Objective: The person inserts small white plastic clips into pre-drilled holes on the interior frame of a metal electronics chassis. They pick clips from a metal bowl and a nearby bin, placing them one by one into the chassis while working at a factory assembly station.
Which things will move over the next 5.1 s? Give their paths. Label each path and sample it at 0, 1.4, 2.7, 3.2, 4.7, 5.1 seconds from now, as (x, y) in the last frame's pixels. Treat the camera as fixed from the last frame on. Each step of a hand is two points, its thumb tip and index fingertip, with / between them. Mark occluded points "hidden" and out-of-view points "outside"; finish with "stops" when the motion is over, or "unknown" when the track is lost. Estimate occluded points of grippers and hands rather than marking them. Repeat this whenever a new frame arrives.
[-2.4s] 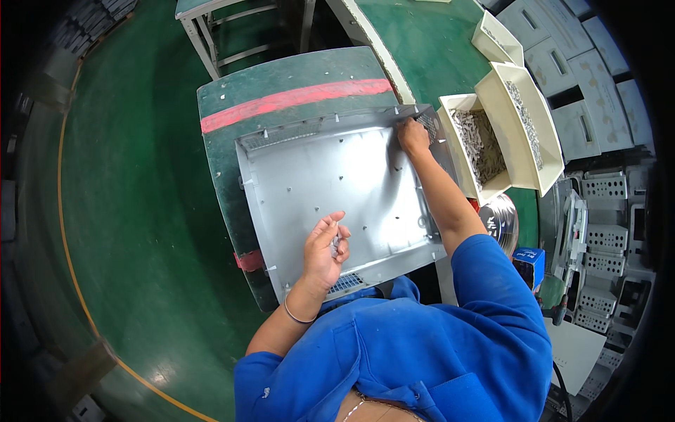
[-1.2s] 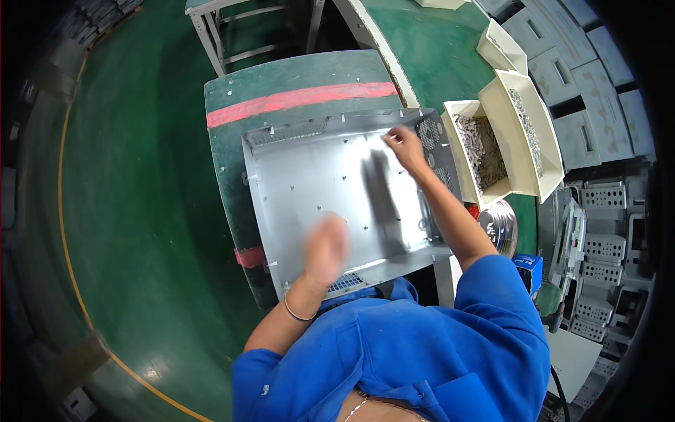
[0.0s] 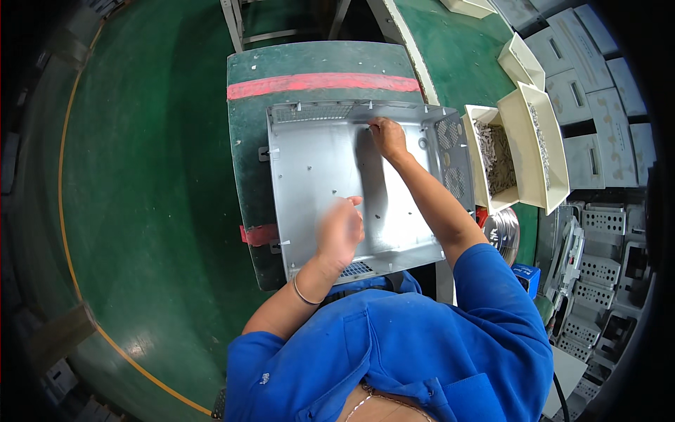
handful of small white plastic clips: hidden hidden hidden hidden (322, 256) (293, 247)
left hand: (348, 202)/(357, 201) (317, 203)/(334, 207) (327, 233)/(346, 238) (329, 232)/(348, 238) (314, 234)/(334, 230) (278, 227)/(294, 227)
right hand: (373, 126)/(371, 123) (331, 212)/(329, 209) (289, 131)/(282, 131) (286, 133)/(279, 131) (284, 134)/(281, 133) (285, 136)/(290, 133)

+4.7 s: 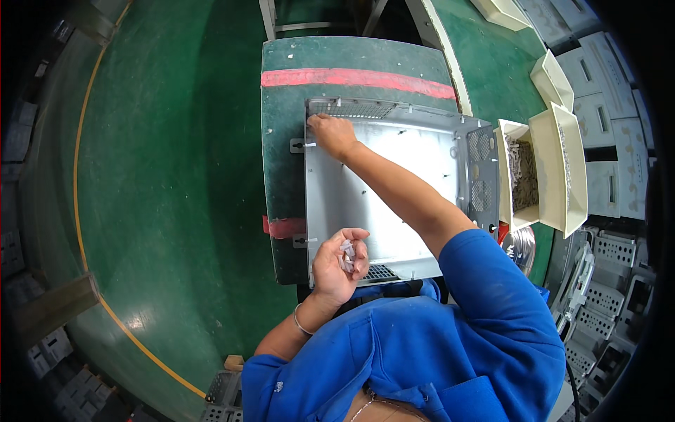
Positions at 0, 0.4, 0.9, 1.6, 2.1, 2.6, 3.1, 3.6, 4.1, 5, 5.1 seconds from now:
handful of small white plastic clips: (347, 256) (320, 245) (318, 247) (261, 284) hidden hidden hidden hidden hidden hidden hidden
small white plastic clip: hidden hidden hidden (314, 246) (458, 196) (436, 217) (437, 214) (435, 217) hidden hidden hidden
left hand: (342, 234)/(362, 232) (307, 223)/(323, 225) (300, 218)/(323, 227) (245, 264)/(256, 271) (289, 255)/(304, 250) (326, 244)/(340, 249) (320, 241)/(335, 244) (326, 240)/(342, 234) (330, 236)/(345, 232) (302, 232)/(314, 225) (322, 235)/(333, 226)
right hand: (317, 128)/(313, 126) (318, 129)/(323, 127) (325, 229)/(320, 224) (326, 246)/(322, 244) (459, 200)/(457, 198) (442, 220)/(439, 219) (441, 216)/(440, 214) (439, 220)/(437, 216) (435, 218)/(439, 220) (431, 215)/(439, 216) (425, 212)/(433, 211)

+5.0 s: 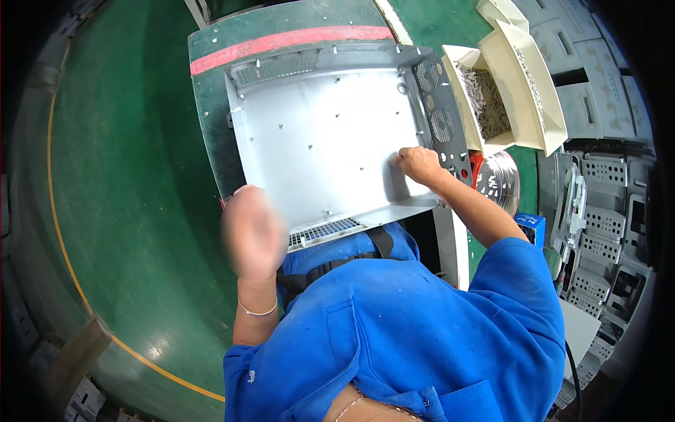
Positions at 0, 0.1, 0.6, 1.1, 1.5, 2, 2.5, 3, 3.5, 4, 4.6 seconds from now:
handful of small white plastic clips: hidden hidden hidden (267, 221) (266, 220) (257, 212) (247, 205) (237, 196) (235, 198) stops
left hand: (242, 198)/(254, 188) (263, 196)/(275, 185) (285, 189)/(294, 171) (252, 190)/(268, 181) (252, 191)/(268, 184) (207, 210)/(212, 185) (221, 213)/(228, 203) (223, 169)/(227, 154) (215, 175)/(224, 164) (215, 181)/(225, 171) (216, 182)/(226, 171)
right hand: (393, 157)/(403, 158) (383, 154)/(393, 152) (305, 184)/(303, 184) (319, 144)/(317, 142) (321, 144)/(320, 141) (316, 145)/(321, 143) (303, 143)/(312, 139) (236, 173)/(238, 169) (237, 70)/(232, 73) (240, 80)/(231, 83) (236, 80)/(228, 82)

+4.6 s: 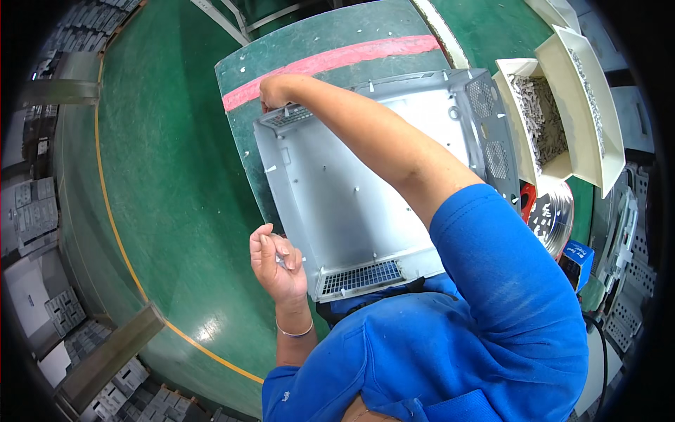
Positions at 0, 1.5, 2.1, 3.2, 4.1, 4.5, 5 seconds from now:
handful of small white plastic clips: (281, 258) hidden hidden hidden (274, 325) stops
left hand: (260, 239)/(268, 229) (273, 270)/(290, 266) (278, 267)/(308, 263) (325, 320)/(332, 329) (274, 305)/(285, 314) stops
right hand: (273, 112)/(266, 113) (286, 79)/(285, 77) (294, 276)/(290, 267) (344, 317)/(344, 315) (331, 258)/(330, 260) (332, 259)/(330, 262) (339, 253)/(327, 258)

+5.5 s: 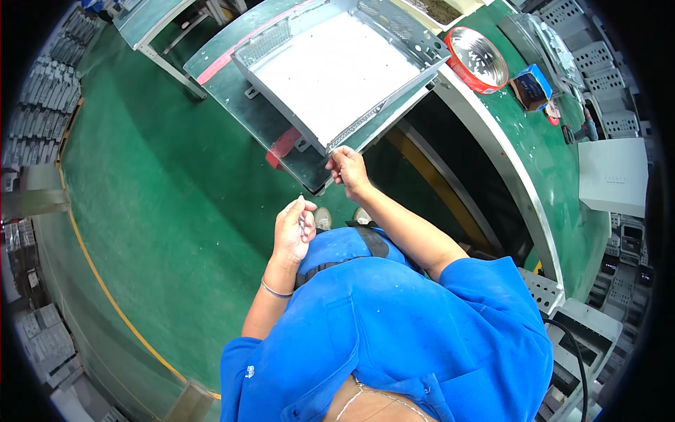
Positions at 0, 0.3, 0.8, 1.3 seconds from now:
handful of small white plastic clips: (302, 223) (296, 217) (294, 206) (321, 180)
left hand: (299, 197)/(311, 207) (296, 191)/(307, 201) (294, 187)/(307, 186) (326, 150)/(333, 149)

